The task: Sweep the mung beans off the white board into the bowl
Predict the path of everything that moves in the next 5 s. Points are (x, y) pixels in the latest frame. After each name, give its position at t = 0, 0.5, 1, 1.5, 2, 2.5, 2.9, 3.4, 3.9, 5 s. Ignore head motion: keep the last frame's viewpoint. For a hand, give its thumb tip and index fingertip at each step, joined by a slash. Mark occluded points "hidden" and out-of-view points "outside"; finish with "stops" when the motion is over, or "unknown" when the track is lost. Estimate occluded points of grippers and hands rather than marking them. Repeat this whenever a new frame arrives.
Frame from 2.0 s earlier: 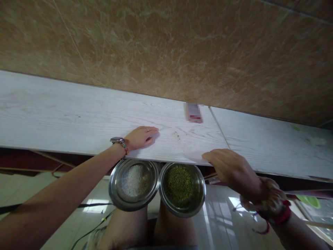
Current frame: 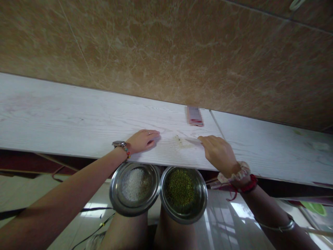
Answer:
translucent plastic scraper card: (193, 141) (188, 147) (184, 146) (185, 145) (181, 143) (183, 146) (181, 143) (184, 141) (189, 145) (188, 155)
left hand: (154, 141)/(159, 137) (153, 141)/(158, 136) (153, 139)/(157, 134) (153, 139)/(157, 134) (153, 139)/(156, 134) (153, 139)/(156, 134) (153, 139)/(156, 134) (153, 139)/(156, 134) (152, 139)/(156, 133) (125, 134)/(130, 129)
right hand: (205, 142)/(197, 140) (199, 152)/(192, 152) (196, 150)/(187, 150) (196, 149)/(187, 147) (193, 148)/(185, 146) (194, 149)/(185, 148) (192, 146)/(184, 145) (196, 143)/(189, 143) (198, 151)/(193, 150) (195, 141)/(193, 143)

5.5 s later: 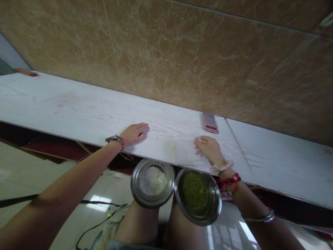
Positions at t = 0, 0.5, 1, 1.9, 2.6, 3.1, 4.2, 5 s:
translucent plastic scraper card: (187, 151) (187, 137) (177, 138) (201, 123) (202, 139) (204, 148) (215, 154) (218, 158)
small scatter of mung beans: (193, 142) (193, 142) (193, 142) (193, 142) (193, 142) hidden (201, 150) (202, 152)
left hand: (144, 134)/(149, 129) (143, 133)/(146, 128) (143, 133)/(146, 127) (143, 133)/(147, 127) (172, 139)/(174, 133) stops
right hand: (195, 141)/(193, 142) (192, 125)/(190, 128) (182, 131)/(179, 132) (210, 122)/(207, 118) (212, 140)/(203, 138) (217, 153)/(206, 152) (229, 161)/(217, 157) (238, 168)/(224, 164)

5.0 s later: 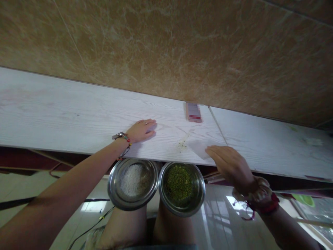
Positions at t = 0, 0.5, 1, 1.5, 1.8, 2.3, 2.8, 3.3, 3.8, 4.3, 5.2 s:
translucent plastic scraper card: (199, 149) (204, 151) (207, 152) (209, 166) (203, 165) (195, 161) (199, 164) (208, 156) (195, 141) (191, 143) (201, 148)
right hand: (218, 157)/(206, 154) (222, 158)/(209, 156) (224, 160)/(212, 157) (228, 175)/(214, 172) (221, 174)/(208, 170) (211, 167)/(197, 165) (216, 173)/(202, 170) (228, 161)/(213, 159) (209, 142)/(201, 142) (209, 144)/(199, 144) (219, 152)/(208, 150)

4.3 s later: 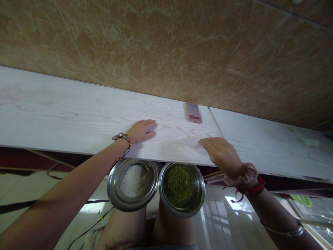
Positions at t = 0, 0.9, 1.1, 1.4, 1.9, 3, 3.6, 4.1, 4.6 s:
translucent plastic scraper card: (191, 143) (201, 148) (196, 148) (199, 153) (201, 156) (200, 158) (202, 159) (202, 158) (209, 164)
right hand: (209, 145)/(199, 145) (219, 152)/(208, 151) (212, 151)/(200, 150) (216, 158)/(203, 156) (220, 164)/(205, 161) (218, 165)/(204, 163) (220, 165)/(208, 163) (220, 165)/(209, 164) (229, 171)/(215, 169)

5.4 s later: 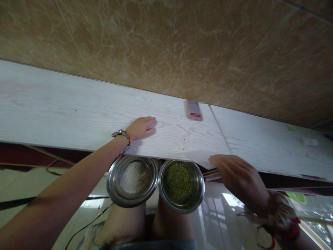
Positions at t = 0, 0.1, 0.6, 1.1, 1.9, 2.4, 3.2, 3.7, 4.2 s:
translucent plastic scraper card: (203, 160) (201, 161) (199, 148) (199, 151) (201, 156) (197, 153) (186, 153) (198, 151) (196, 140)
small scatter of mung beans: (184, 144) (184, 144) (184, 144) (185, 148) (185, 151) (180, 147) (185, 140) (185, 140) hidden
right hand: (222, 164)/(208, 163) (219, 166)/(208, 165) (215, 154)/(204, 153) (217, 158)/(205, 157) (220, 163)/(207, 161) (215, 162)/(205, 158) (198, 160)/(190, 158) (216, 160)/(204, 157) (212, 142)/(202, 143)

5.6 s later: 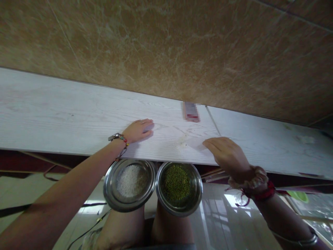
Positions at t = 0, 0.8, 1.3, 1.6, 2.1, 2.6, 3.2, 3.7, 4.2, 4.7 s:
translucent plastic scraper card: (197, 144) (203, 151) (206, 156) (205, 158) (200, 171) (201, 141) (197, 140) (203, 145) (203, 147) (207, 151)
right hand: (216, 145)/(203, 145) (220, 155)/(211, 154) (224, 161)/(212, 161) (223, 163)/(212, 164) (222, 174)/(210, 174) (215, 140)/(206, 139) (213, 139)/(202, 139) (222, 146)/(209, 145) (222, 147)/(210, 149) (224, 153)/(215, 155)

